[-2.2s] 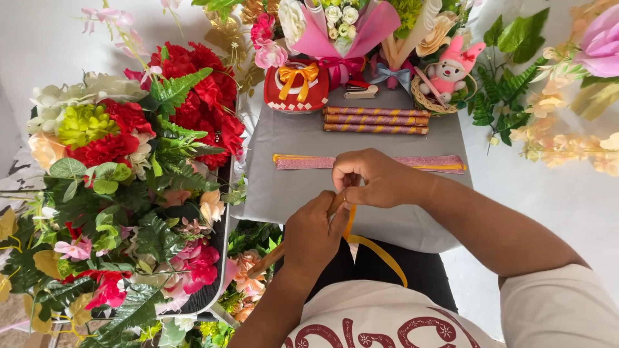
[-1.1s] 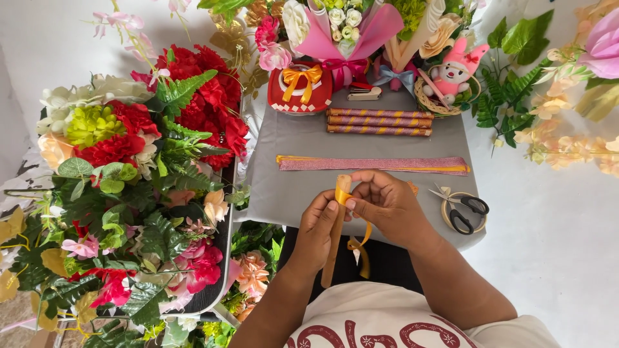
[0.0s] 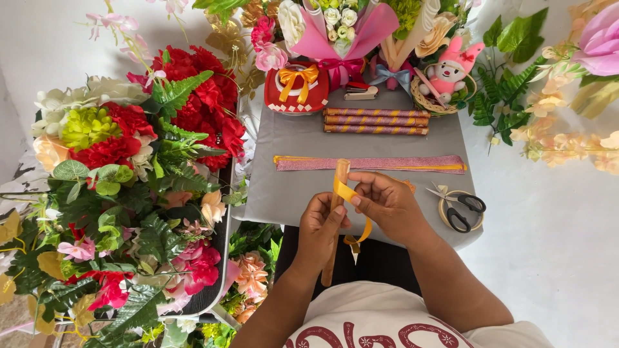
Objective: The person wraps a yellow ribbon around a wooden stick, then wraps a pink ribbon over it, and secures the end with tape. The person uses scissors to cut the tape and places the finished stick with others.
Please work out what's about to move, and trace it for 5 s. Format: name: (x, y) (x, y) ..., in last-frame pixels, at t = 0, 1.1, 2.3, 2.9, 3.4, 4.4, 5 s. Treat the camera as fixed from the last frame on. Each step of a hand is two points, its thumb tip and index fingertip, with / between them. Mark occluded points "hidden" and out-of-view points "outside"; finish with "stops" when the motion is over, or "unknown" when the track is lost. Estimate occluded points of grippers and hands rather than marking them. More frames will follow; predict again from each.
wooden stick: (335, 224) (343, 227) (347, 217) (351, 203) (355, 189) (357, 176) (352, 168)
yellow satin ribbon: (360, 213) (355, 210) (352, 195) (353, 191) (356, 185) (357, 174) (352, 168)
left hand: (340, 207)/(340, 200) (342, 211)/(357, 204) (348, 216)/(348, 208) (350, 214)/(348, 208) (356, 215)/(344, 209) (345, 213)/(356, 211) (348, 212)/(340, 206)
right hand: (353, 200)/(350, 178) (341, 206)/(336, 197) (350, 204)/(346, 188) (356, 197)/(354, 180) (357, 194)/(354, 185) (355, 197)/(351, 185) (355, 198)/(356, 181)

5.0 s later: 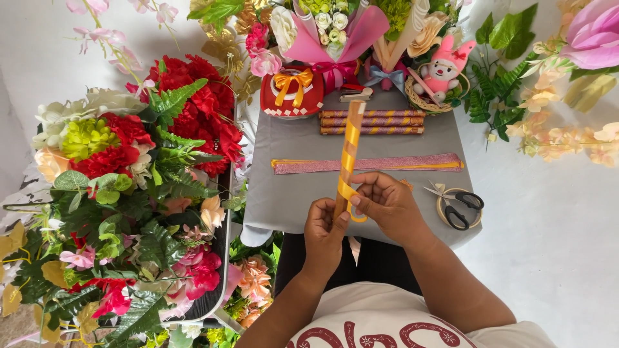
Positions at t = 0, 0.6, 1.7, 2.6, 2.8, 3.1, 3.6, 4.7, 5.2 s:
wooden stick: (347, 169) (363, 165) (361, 157) (355, 158) (351, 160) (350, 161) (348, 155) (332, 163) (311, 168)
yellow satin ribbon: (347, 169) (363, 165) (361, 157) (355, 160) (351, 162) (350, 163) (348, 155) (332, 163) (311, 168)
left hand: (345, 212)/(337, 207) (357, 217)/(342, 204) (364, 223)/(353, 199) (363, 227)/(347, 199) (360, 224)/(348, 205) (354, 222)/(354, 204) (360, 222)/(350, 201) (354, 221)/(345, 197) (346, 218)/(337, 190)
right hand: (351, 199)/(352, 181) (354, 194)/(351, 183) (354, 196)/(354, 186) (351, 200)/(350, 189) (352, 204)/(349, 187) (352, 207)/(348, 190) (353, 207)/(349, 187) (349, 220)/(344, 198) (348, 222)/(345, 202)

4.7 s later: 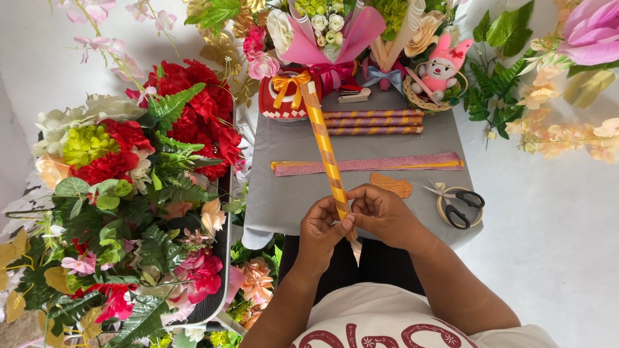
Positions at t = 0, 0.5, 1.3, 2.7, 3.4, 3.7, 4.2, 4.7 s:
wooden stick: (329, 162) (308, 168) (289, 170) (264, 157) (258, 162) (258, 169) (292, 167) (354, 178)
yellow satin ribbon: (329, 162) (308, 168) (289, 170) (264, 157) (258, 162) (258, 169) (292, 167) (354, 178)
left hand: (352, 220)/(343, 196) (344, 217)/(334, 190) (329, 214)/(315, 178) (309, 198)/(282, 165) (321, 198)/(282, 168) (326, 204)/(290, 169) (332, 220)/(330, 190) (357, 253)/(346, 199)
right hand: (347, 219)/(342, 198) (346, 222)/(343, 202) (345, 217)/(344, 207) (327, 123)/(325, 123) (336, 200)/(337, 201) (333, 204)/(335, 202) (346, 192)/(342, 186) (355, 189)/(348, 173)

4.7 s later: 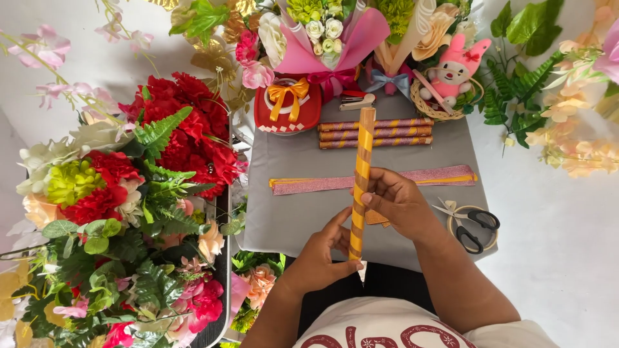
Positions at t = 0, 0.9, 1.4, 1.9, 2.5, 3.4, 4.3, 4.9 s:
wooden stick: (362, 184) (279, 246) (288, 249) (308, 238) (291, 218) (318, 223) (339, 228) (342, 236)
yellow satin ribbon: (362, 184) (279, 246) (288, 249) (308, 238) (299, 224) (318, 225) (339, 227) (341, 231)
pink glitter ribbon: (387, 178) (372, 177) (371, 176) (497, 131) (432, 149) (368, 192) stops
left hand: (365, 265)/(353, 206) (266, 224)/(271, 210) (290, 224)/(281, 213) (302, 214)/(294, 200) (259, 194)/(253, 183) (301, 194)/(292, 186) (323, 199)/(305, 192) (317, 205)/(307, 201)
right hand: (362, 196)/(354, 177) (299, 192)/(296, 191) (291, 182)/(290, 184) (525, 84)/(531, 85) (413, 81)/(411, 67) (322, 223)/(323, 223) (346, 222)/(347, 227) (348, 220)/(350, 226)

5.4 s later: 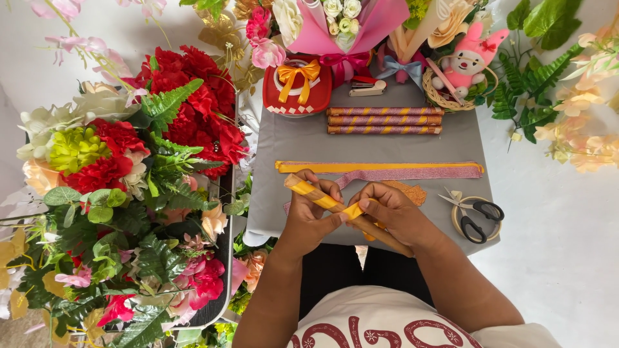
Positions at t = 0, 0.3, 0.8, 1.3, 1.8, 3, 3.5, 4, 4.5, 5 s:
wooden stick: (349, 217) (348, 229) (344, 203) (343, 207) (339, 203) (336, 189) (334, 184) (335, 186) (328, 174) (327, 173)
yellow satin ribbon: (351, 212) (349, 227) (340, 199) (340, 202) (339, 203) (336, 189) (334, 184) (335, 186) (328, 174) (327, 173)
left hand: (348, 217)/(319, 182) (345, 232)/(321, 186) (349, 204)/(340, 189) (343, 211)/(341, 173) (333, 198)/(350, 193) (348, 201)/(347, 194) (348, 205)/(344, 190) (336, 200)/(349, 184) (337, 199)/(344, 185) (348, 205)/(344, 190)
right hand: (360, 201)/(362, 208) (357, 220)/(360, 227) (348, 208)/(353, 210) (349, 216)/(356, 214) (345, 224)/(353, 222) (347, 218)/(355, 219) (345, 216)/(353, 216) (342, 225)/(350, 225) (346, 222)/(351, 220) (347, 221)/(354, 217)

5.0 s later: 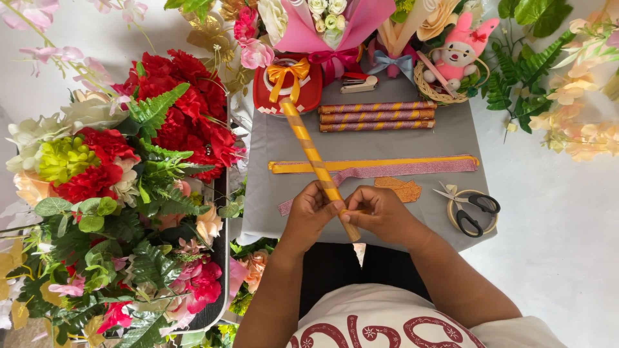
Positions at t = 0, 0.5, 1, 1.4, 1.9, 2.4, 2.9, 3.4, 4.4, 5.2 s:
wooden stick: (321, 170) (299, 169) (287, 177) (275, 179) (267, 175) (265, 181) (266, 187) (264, 188) (294, 207) (268, 190)
yellow satin ribbon: (321, 170) (299, 169) (287, 177) (277, 180) (270, 176) (265, 181) (266, 187) (264, 188) (294, 207) (268, 190)
left hand: (343, 201)/(339, 186) (343, 212)/(322, 165) (339, 206)/(327, 175) (330, 208)/(318, 172) (324, 191)/(304, 165) (333, 204)/(314, 167) (331, 220)/(322, 178) (325, 218)/(315, 177) (343, 260)/(343, 246) (255, 199)/(252, 184)
right hand: (343, 218)/(349, 213) (343, 218)/(351, 213) (348, 212)/(354, 210) (353, 202)/(356, 206) (327, 222)/(333, 217) (344, 205)/(350, 205) (346, 211)/(356, 207) (336, 210)/(339, 201) (362, 197)/(359, 186) (343, 196)/(346, 191)

